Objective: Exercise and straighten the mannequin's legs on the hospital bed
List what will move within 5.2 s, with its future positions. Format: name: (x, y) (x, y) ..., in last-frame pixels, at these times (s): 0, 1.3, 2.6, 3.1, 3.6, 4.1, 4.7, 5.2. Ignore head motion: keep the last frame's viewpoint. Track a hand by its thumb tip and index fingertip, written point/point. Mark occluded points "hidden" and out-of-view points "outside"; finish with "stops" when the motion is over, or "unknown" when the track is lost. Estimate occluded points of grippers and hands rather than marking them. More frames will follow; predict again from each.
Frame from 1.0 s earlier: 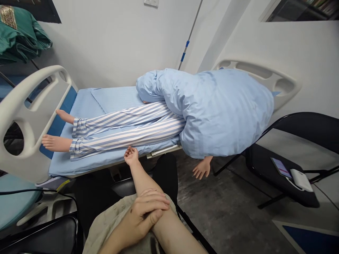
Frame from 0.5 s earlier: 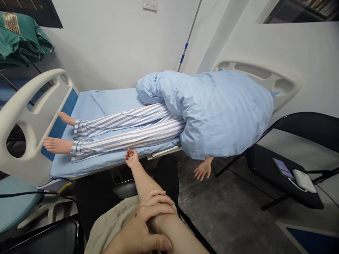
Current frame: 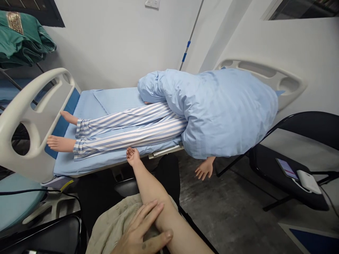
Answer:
mannequin leg in striped pajamas: (123, 140) (123, 140) (121, 132) (120, 132) (118, 132) (116, 130) (118, 129) (123, 127)
left hand: (156, 241)/(168, 226) (134, 204)/(141, 190) (97, 141)/(99, 139) (99, 135)/(100, 138) (97, 136)/(98, 140) (95, 131)/(97, 136) (104, 129)/(105, 134) (117, 126)/(118, 133)
right hand: (131, 149)/(130, 148) (131, 150)/(129, 149) (103, 138)/(106, 139) (103, 138)/(105, 139) (98, 134)/(100, 136) (98, 129)/(100, 136) (108, 127)/(110, 132) (123, 120)/(126, 126)

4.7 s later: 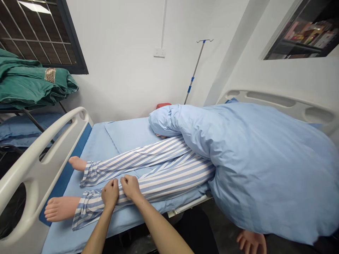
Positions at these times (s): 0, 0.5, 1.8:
mannequin leg in striped pajamas: (135, 191) (137, 189) (145, 190)
left hand: (115, 180)/(117, 187) (131, 176)/(132, 185) (169, 170)/(169, 177)
right hand: (121, 178)/(123, 186) (139, 169)/(143, 178) (172, 164)/(174, 173)

